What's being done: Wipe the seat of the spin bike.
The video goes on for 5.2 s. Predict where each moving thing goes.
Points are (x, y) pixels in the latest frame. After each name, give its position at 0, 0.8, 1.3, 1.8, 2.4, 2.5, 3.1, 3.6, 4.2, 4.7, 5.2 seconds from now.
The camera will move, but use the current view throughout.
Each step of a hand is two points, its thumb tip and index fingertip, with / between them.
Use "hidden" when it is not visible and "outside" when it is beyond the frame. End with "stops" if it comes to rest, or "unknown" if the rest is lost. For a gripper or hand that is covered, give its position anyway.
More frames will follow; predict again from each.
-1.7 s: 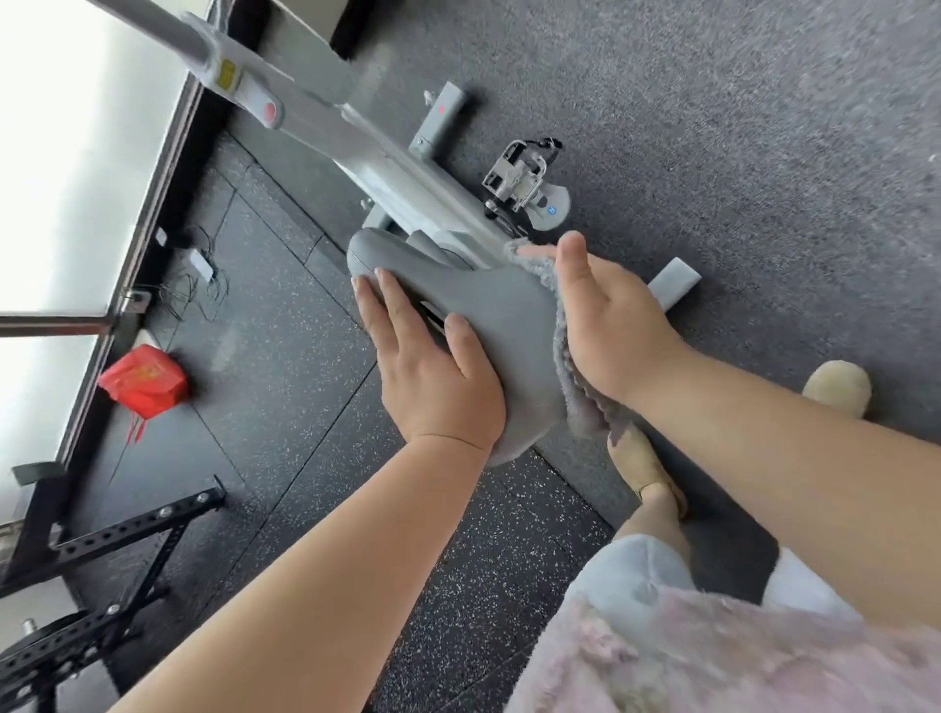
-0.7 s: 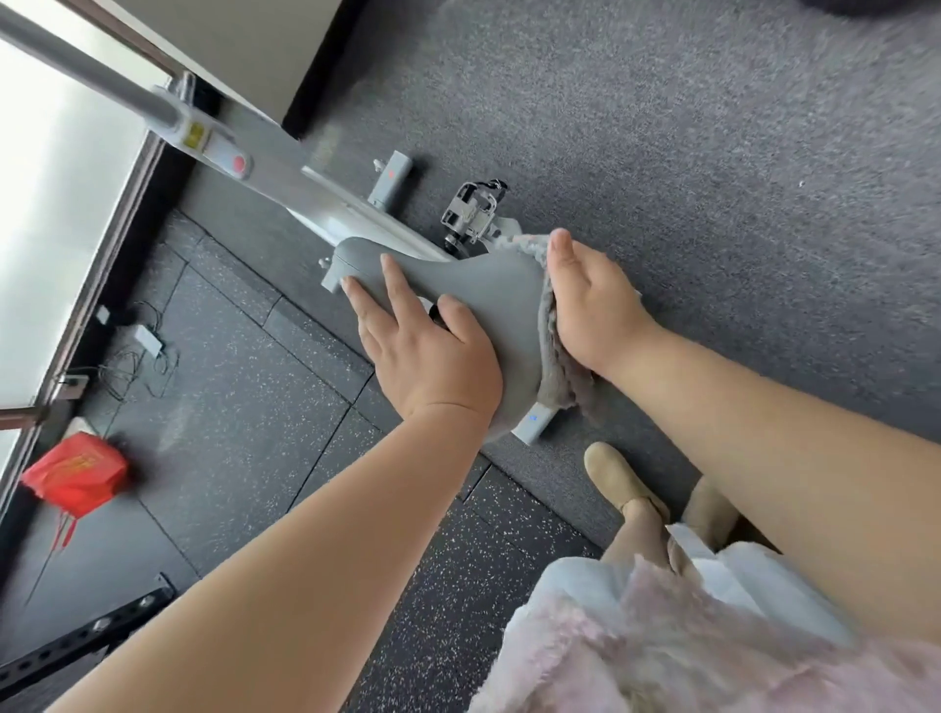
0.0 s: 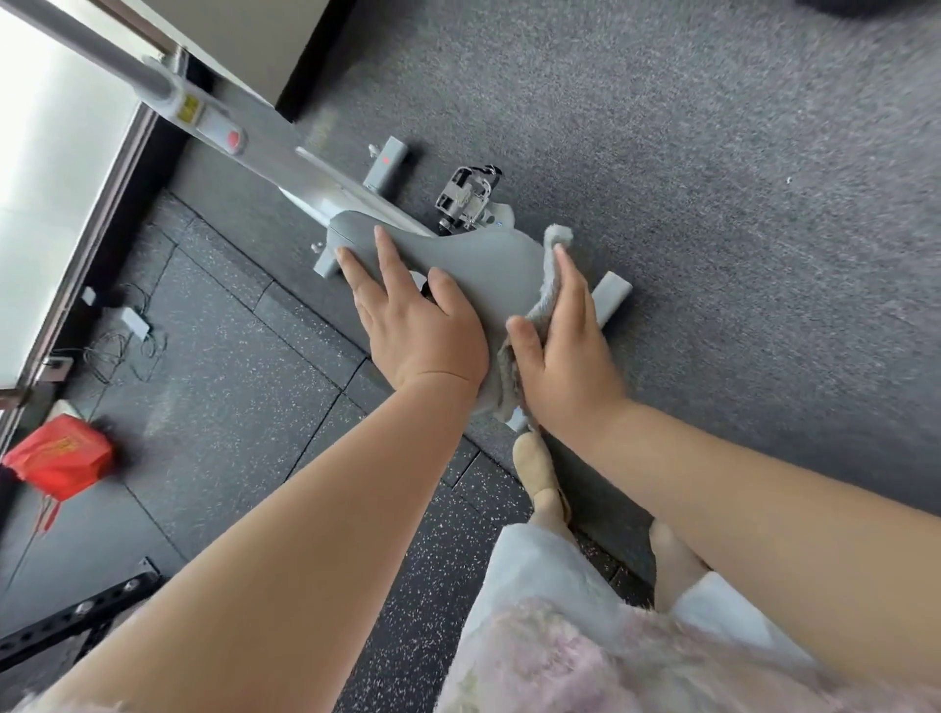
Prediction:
grey cleaning cloth: (532, 320) (505, 313) (483, 308) (486, 311) (453, 307) (464, 308) (446, 307) (450, 298) (437, 299) (452, 305) (444, 307)
left hand: (429, 270)/(378, 228) (400, 314)/(358, 249) (412, 313)/(363, 257) (413, 312)/(363, 256) (418, 315)/(364, 258) (413, 312)/(356, 257) (388, 312)/(353, 263) stops
right hand: (512, 310)/(550, 259) (475, 282)/(499, 220) (438, 280)/(456, 231) (442, 263)/(449, 213) (429, 314)/(420, 264) (458, 329)/(443, 278) (407, 333)/(402, 271) (407, 328)/(406, 269) (417, 316)/(402, 248) (388, 347)/(431, 293) (406, 355)/(436, 299)

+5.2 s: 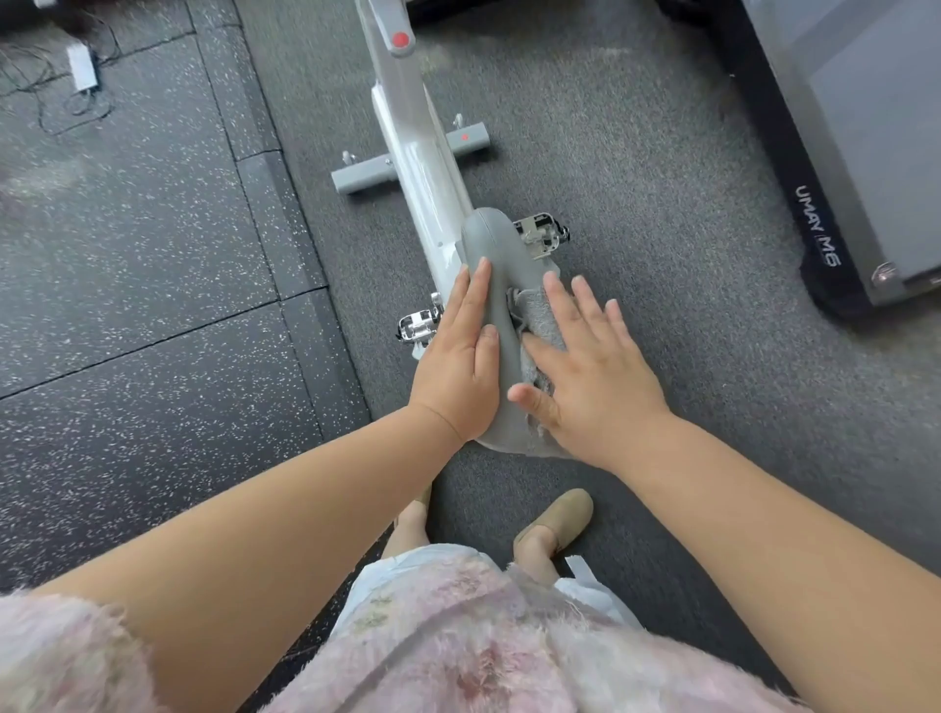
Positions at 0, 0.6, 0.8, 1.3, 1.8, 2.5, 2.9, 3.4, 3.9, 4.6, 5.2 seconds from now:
grey cleaning cloth: (544, 359) (551, 375) (542, 373) (544, 369) (546, 360) (547, 380) (549, 380) (542, 375) (550, 377) (542, 369) (548, 396)
left hand: (487, 330)/(482, 265) (486, 330)/(477, 266) (486, 329)/(467, 268) (484, 330)/(467, 268) (486, 330)/(469, 266) (489, 324)/(468, 268) (486, 329)/(467, 270) (487, 328)/(466, 270) (487, 329)/(468, 271) (489, 330)/(468, 269) (514, 339)/(538, 284)
right hand: (506, 384)/(523, 338) (509, 346)/(517, 321) (528, 372)/(522, 343) (511, 374)/(518, 323) (496, 340)/(513, 273) (502, 325)/(507, 329) (505, 307)/(501, 303) (482, 331)/(513, 304) (487, 338)/(521, 309) (509, 368)/(537, 353) (544, 395)/(546, 382)

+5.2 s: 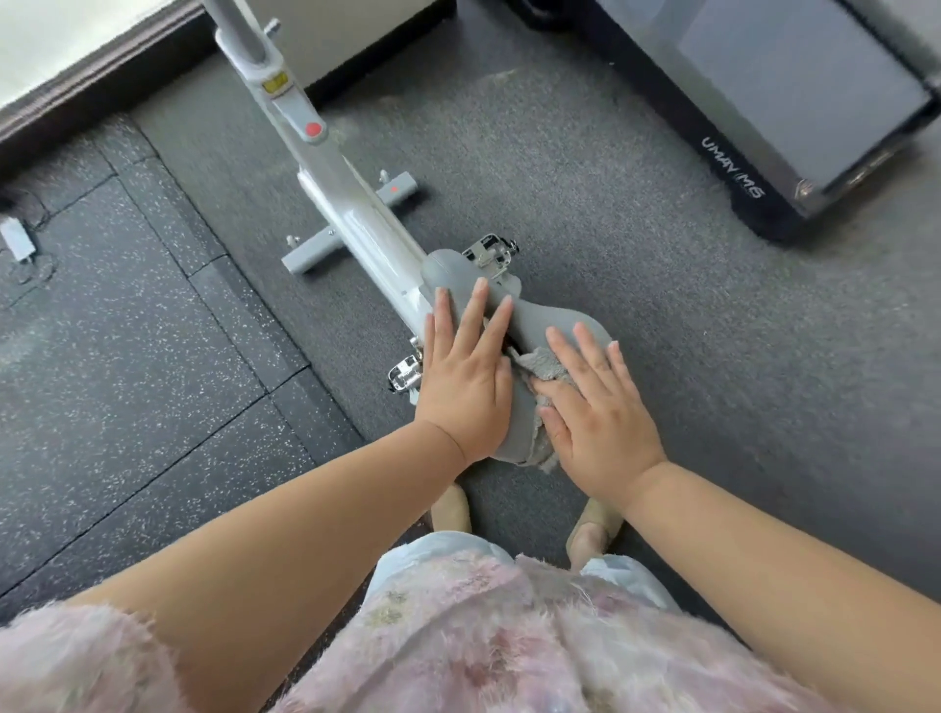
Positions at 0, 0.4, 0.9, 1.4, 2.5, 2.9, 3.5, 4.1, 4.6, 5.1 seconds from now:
grey cleaning cloth: (547, 397) (544, 399) (555, 374) (566, 371) (507, 418) (497, 407) (490, 397) (494, 396) (499, 406) (501, 410)
left hand: (500, 357)/(505, 302) (540, 291)/(514, 313) (539, 294)/(516, 302) (550, 307)/(526, 310) (557, 330)/(597, 305) (557, 328)/(594, 308) (552, 327)/(601, 315) (549, 333)/(601, 328) (605, 395)/(613, 406) (607, 390)/(612, 405)
right hand: (544, 397)/(542, 385) (545, 404)/(535, 378) (541, 379)/(586, 330) (536, 352)/(617, 329) (573, 392)/(555, 422) (551, 407)/(550, 425) (561, 414)/(550, 426) (571, 431)/(542, 429) (578, 442)/(536, 436) (548, 456)/(550, 444)

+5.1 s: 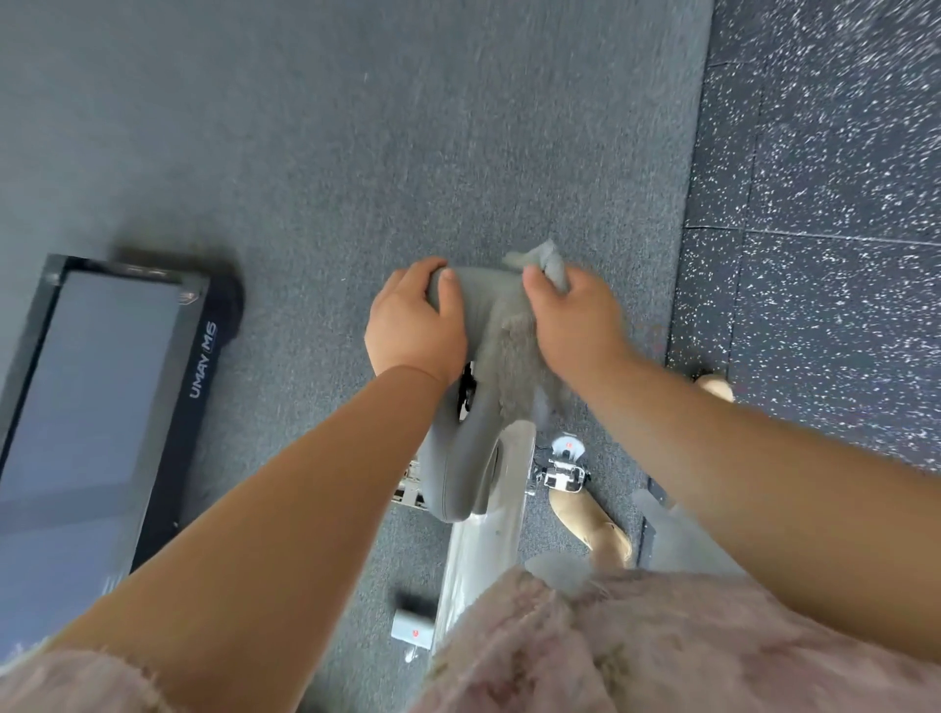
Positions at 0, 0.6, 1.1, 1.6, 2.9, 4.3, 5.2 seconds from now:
grey cleaning cloth: (526, 341) (514, 378) (500, 390) (502, 388) (482, 452) (524, 369) (517, 344)
left hand: (438, 271)/(447, 263) (433, 276)/(442, 261) (429, 276)/(439, 260) (429, 277)/(440, 261) (432, 432)/(418, 382) (461, 386)/(404, 343) (483, 376)/(406, 337)
right hand: (529, 269)/(518, 281) (510, 335)/(553, 320) (497, 349)/(563, 325) (508, 340)/(568, 330) (484, 409)/(508, 408) (510, 308)/(545, 303) (460, 279)/(499, 274)

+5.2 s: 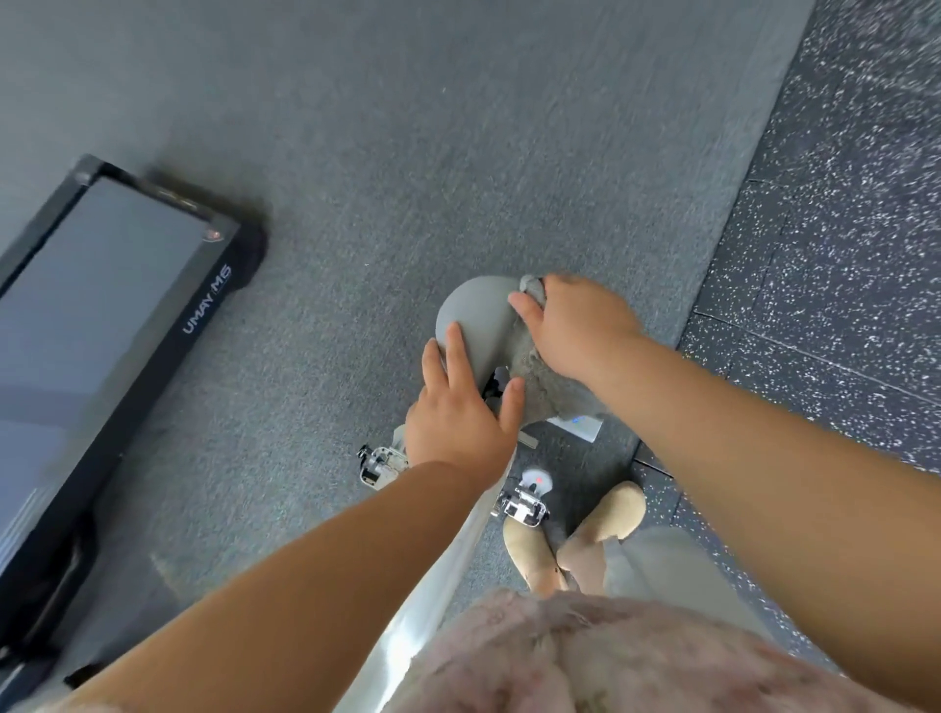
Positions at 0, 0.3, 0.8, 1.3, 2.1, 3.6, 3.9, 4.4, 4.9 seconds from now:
grey cleaning cloth: (547, 362) (545, 355) (533, 349) (513, 344) (480, 355) (462, 337) (485, 311) (506, 330) (483, 469)
left hand: (516, 378)/(453, 326) (519, 380)/(455, 328) (506, 379)/(448, 327) (496, 374)/(431, 335) (477, 378)/(433, 379) (436, 406)/(433, 417) (439, 405)/(436, 420) (436, 401)/(440, 422) (455, 549)/(462, 534)
right hand: (518, 290)/(547, 296) (498, 297)/(529, 292) (476, 300)/(510, 287) (471, 338)/(447, 285) (442, 329)/(430, 327) (436, 328)/(449, 319) (494, 352)/(467, 267) (527, 383)/(509, 303) (495, 470)/(500, 433)

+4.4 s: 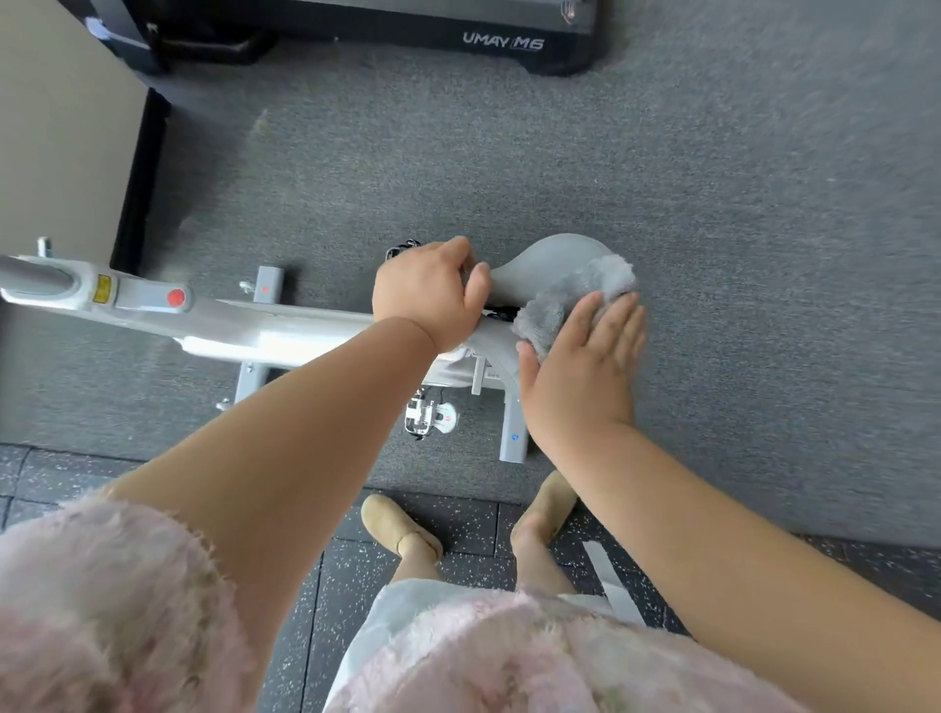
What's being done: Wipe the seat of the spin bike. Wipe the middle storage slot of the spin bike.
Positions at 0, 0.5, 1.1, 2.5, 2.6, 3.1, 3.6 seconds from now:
grey cleaning cloth: (570, 303) (428, 319) (309, 441) outside hidden hidden outside
left hand: (477, 262)/(459, 277) (352, 324)/(368, 332) (103, 460)/(141, 448) unknown
right hand: (526, 343)/(600, 297) (432, 329)/(466, 324) (270, 440)/(280, 419) unknown

